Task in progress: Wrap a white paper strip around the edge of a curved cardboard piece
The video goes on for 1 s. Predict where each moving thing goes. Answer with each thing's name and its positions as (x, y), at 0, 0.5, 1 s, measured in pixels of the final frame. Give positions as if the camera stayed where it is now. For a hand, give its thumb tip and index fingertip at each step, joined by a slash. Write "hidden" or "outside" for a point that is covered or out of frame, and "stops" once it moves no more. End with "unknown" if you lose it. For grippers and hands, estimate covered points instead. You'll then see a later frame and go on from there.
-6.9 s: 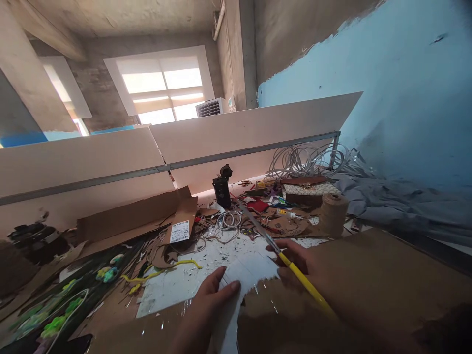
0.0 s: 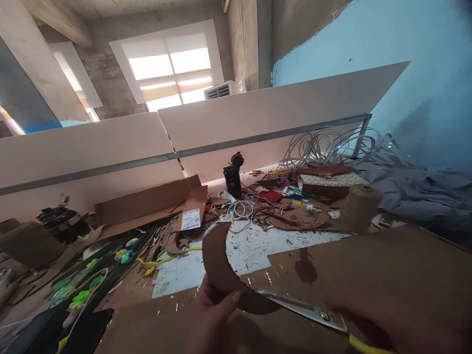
curved brown and white cardboard piece: (225, 277) (225, 278) (250, 295)
left hand: (241, 290)/(229, 256) (239, 292)/(226, 253) (253, 302)/(241, 254)

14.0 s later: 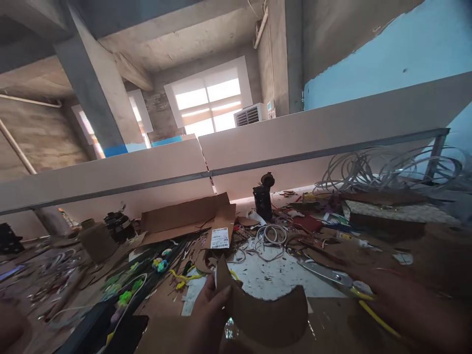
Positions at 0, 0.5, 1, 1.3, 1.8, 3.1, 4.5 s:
curved brown and white cardboard piece: (262, 315) (252, 276) (257, 267) (257, 268) (263, 275) (268, 290) (268, 297)
left hand: (233, 285)/(231, 274) (239, 252)/(234, 244) (245, 260)/(250, 262) (257, 275)/(251, 269) (266, 281)/(263, 272) (265, 278)/(265, 279) (261, 272)/(259, 285)

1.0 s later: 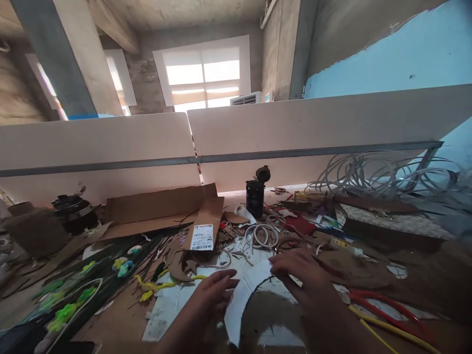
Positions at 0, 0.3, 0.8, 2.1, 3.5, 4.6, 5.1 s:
curved brown and white cardboard piece: (245, 282) (245, 283) (252, 295) (258, 318) (259, 329) (259, 340) (263, 339)
left hand: (231, 273)/(236, 272) (245, 296)/(238, 284) (258, 307)/(252, 289) (256, 301)/(254, 298) (251, 295)/(247, 309) (260, 305)/(252, 317) (255, 300)/(253, 292)
right hand: (278, 271)/(272, 277) (278, 270)/(273, 247) (259, 302)/(261, 306) (263, 291)/(261, 299) (265, 290)/(266, 303) (261, 300)/(265, 309) (261, 287)/(262, 302)

